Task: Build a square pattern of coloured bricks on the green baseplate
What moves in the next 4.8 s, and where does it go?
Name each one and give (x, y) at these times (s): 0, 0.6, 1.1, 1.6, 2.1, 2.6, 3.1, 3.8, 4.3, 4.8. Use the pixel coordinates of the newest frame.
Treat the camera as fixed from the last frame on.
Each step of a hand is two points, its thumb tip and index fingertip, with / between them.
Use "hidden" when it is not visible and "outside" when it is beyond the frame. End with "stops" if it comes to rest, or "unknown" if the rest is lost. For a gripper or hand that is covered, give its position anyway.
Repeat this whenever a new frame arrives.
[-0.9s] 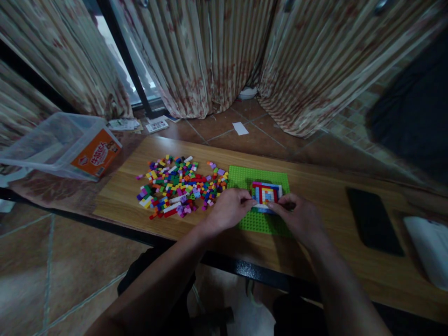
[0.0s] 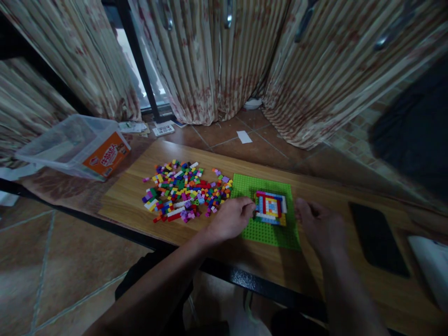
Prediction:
left hand: (254, 206)/(255, 217) (259, 217)/(259, 220) (247, 204)/(250, 209) (200, 168)/(203, 171) (188, 184)/(197, 181) (199, 188)/(203, 188) (199, 184)/(201, 185) (254, 216)/(261, 215) (263, 214)/(265, 202) (268, 215)/(259, 197)
right hand: (298, 200)/(295, 212) (297, 196)/(294, 206) (297, 191)/(292, 202) (232, 210)/(229, 211) (217, 211)/(215, 204) (217, 211)/(212, 207) (219, 209)/(212, 206) (284, 220)/(280, 218) (284, 224)/(280, 223) (284, 223)/(279, 223)

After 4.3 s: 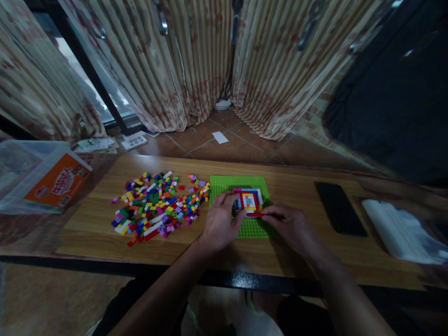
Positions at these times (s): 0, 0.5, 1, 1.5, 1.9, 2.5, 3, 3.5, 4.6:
small magenta brick: hidden hidden hidden hidden hidden hidden (179, 226) (165, 237) (160, 215)
left hand: (242, 211)/(242, 199) (247, 211)/(237, 196) (246, 211)/(236, 197) (232, 199)/(233, 194) (203, 181)/(202, 178) (132, 173)/(134, 174) (92, 181)/(91, 180) (77, 186)/(75, 183) (49, 196)/(45, 193)
right hand: (263, 216)/(260, 216) (262, 216)/(259, 216) (262, 216)/(259, 217) (281, 196)/(278, 195) (273, 188)/(271, 186) (209, 213)/(205, 211) (184, 227)/(179, 223) (168, 242)/(163, 233) (157, 216)/(163, 216)

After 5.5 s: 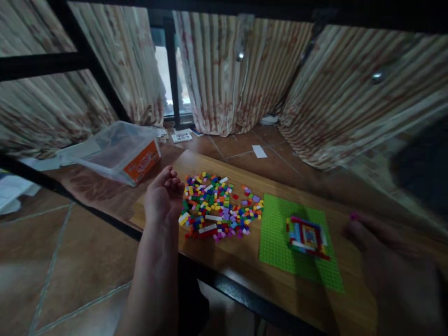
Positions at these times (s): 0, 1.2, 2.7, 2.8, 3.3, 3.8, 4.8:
small magenta brick: (354, 217) (334, 251) (327, 250) (327, 250) stops
left hand: (173, 169)/(171, 168) (297, 239)/(299, 243) (309, 259)/(321, 249) (311, 260)/(321, 249) (311, 265)/(321, 248) (309, 265)/(320, 249) (249, 185)/(244, 180)
right hand: (346, 223)/(348, 218) (339, 255)/(334, 249) (339, 253)/(328, 248) (344, 250)/(334, 245) (330, 248)/(325, 258) (327, 246)/(325, 255) (272, 234)/(266, 235)

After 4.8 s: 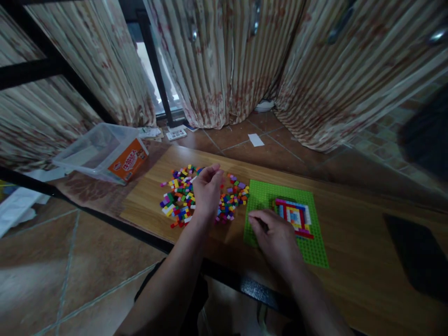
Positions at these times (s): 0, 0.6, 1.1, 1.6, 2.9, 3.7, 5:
left hand: (224, 172)/(221, 168) (216, 173)/(213, 169) (224, 176)/(221, 172) (229, 178)/(223, 174) (242, 181)/(239, 180) (241, 183)/(238, 179) (235, 179)/(232, 177)
right hand: (250, 217)/(246, 219) (226, 224)/(221, 225) (222, 222)/(217, 225) (218, 222)/(215, 222) (312, 228)/(310, 227) (309, 224)/(305, 226) (342, 205)/(335, 210)

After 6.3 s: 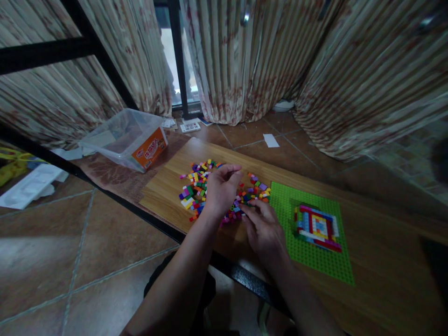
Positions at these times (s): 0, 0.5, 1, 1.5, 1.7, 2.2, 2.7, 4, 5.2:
small green brick: hidden hidden hidden hidden hidden (364, 225) (339, 236) (335, 236) (346, 236)
left hand: (243, 173)/(243, 169) (238, 170)/(237, 167) (235, 169)/(235, 165) (236, 169)/(234, 165) (238, 169)/(235, 166) (250, 172)/(245, 169) (258, 176)/(253, 172) (256, 183)/(258, 181) (265, 191)/(265, 190)
right hand: (246, 217)/(239, 206) (250, 214)/(244, 209) (235, 215)/(232, 205) (233, 213)/(231, 209) (238, 208)/(235, 203) (369, 224)/(358, 219) (343, 234)/(339, 237) (337, 235)/(335, 239) (346, 227)/(343, 241)

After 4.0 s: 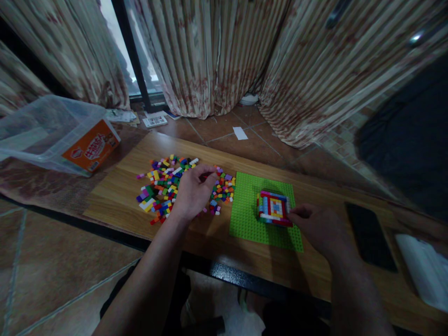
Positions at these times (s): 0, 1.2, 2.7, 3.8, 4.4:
left hand: (217, 176)/(219, 173) (227, 183)/(228, 182) (223, 184)/(226, 184) (197, 198)/(211, 194) (177, 170)/(186, 168)
right hand: (289, 214)/(289, 217) (295, 206)/(294, 218) (272, 224)/(273, 193) (295, 218)/(285, 199) (280, 213)/(272, 197)

